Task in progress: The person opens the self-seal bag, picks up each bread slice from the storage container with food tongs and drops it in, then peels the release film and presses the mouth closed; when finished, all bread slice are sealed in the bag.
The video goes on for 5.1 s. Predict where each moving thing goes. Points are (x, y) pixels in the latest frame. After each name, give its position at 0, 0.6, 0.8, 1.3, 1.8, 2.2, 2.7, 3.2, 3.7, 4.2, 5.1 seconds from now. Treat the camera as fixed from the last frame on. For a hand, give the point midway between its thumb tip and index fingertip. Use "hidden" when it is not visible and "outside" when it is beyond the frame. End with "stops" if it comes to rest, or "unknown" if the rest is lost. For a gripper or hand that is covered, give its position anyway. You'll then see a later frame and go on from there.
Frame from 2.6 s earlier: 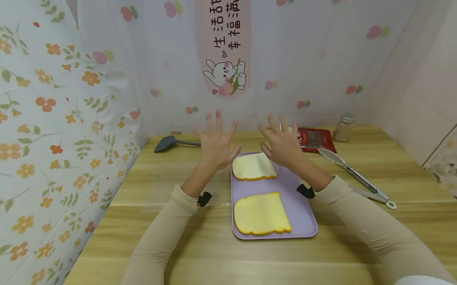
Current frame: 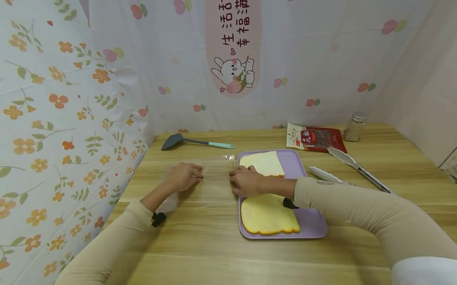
left hand: (205, 179) (203, 178) (202, 177) (200, 175) (197, 171) (195, 169) (191, 173) (182, 177) (185, 181) (187, 181) (202, 179)
right hand: (232, 186) (231, 189) (230, 190) (228, 186) (220, 184) (223, 188) (219, 187) (227, 189) stops

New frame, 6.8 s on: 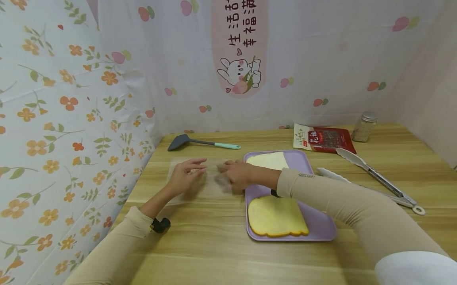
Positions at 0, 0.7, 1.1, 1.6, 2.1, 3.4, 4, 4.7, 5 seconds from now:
right hand: (220, 184) (209, 190) (210, 193) (211, 194) (217, 194) (259, 190) (289, 185) (317, 180) (322, 178)

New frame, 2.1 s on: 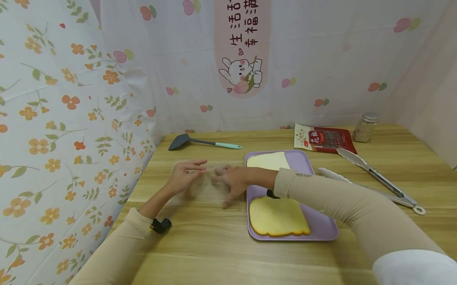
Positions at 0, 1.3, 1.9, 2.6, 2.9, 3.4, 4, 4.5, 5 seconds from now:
right hand: (218, 193) (260, 190) (290, 185) (318, 180) (323, 178) (338, 170) (353, 170) (356, 175) (355, 174)

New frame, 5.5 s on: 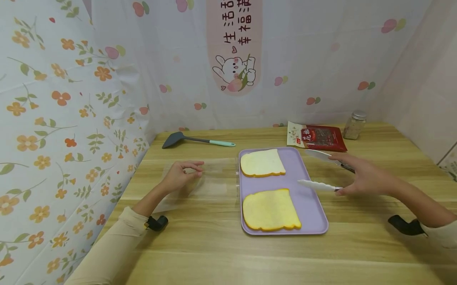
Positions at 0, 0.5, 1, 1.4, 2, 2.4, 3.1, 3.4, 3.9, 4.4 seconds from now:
white-tipped metal food tongs: (351, 178) (345, 194) (344, 201) (342, 202) (334, 201) (331, 201) (334, 198) (330, 193) (319, 181) (319, 175)
yellow bread slice: (271, 210) (271, 210) (271, 210) (271, 210) (271, 210) (270, 210) (272, 205) (267, 194) (259, 178) (259, 170)
right hand: (334, 175) (326, 194) (325, 202) (324, 206) (315, 207) (313, 208) (318, 205) (314, 196) (303, 182) (303, 176)

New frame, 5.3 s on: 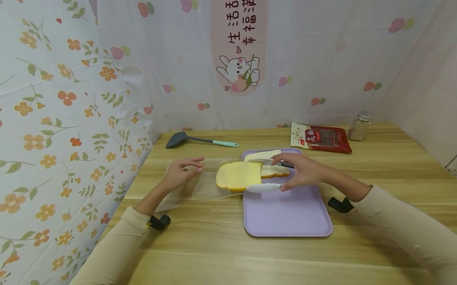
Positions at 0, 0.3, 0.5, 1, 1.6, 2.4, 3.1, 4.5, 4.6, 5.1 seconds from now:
white-tipped metal food tongs: (293, 176) (286, 175) (282, 175) (269, 174) (256, 173) (250, 173) (250, 174) (253, 177) (253, 176) (259, 178)
yellow bread slice: (239, 177) (233, 176) (229, 176) (218, 178) (206, 179) (201, 178) (200, 180) stops
right hand: (279, 178) (272, 177) (268, 177) (255, 178) (243, 178) (238, 179) (238, 181) (241, 184) (242, 184) (247, 185)

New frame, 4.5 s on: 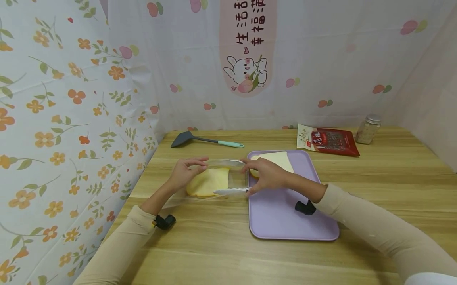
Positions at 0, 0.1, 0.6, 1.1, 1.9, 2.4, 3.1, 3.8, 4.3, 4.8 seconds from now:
white-tipped metal food tongs: (259, 178) (259, 178) (265, 179) (276, 180) (313, 179) (328, 177) (329, 173) (329, 173) (332, 171) (328, 166)
right hand: (247, 185) (247, 185) (252, 187) (265, 185) (298, 184) (312, 182) (312, 177) (312, 176) (315, 174) (313, 170)

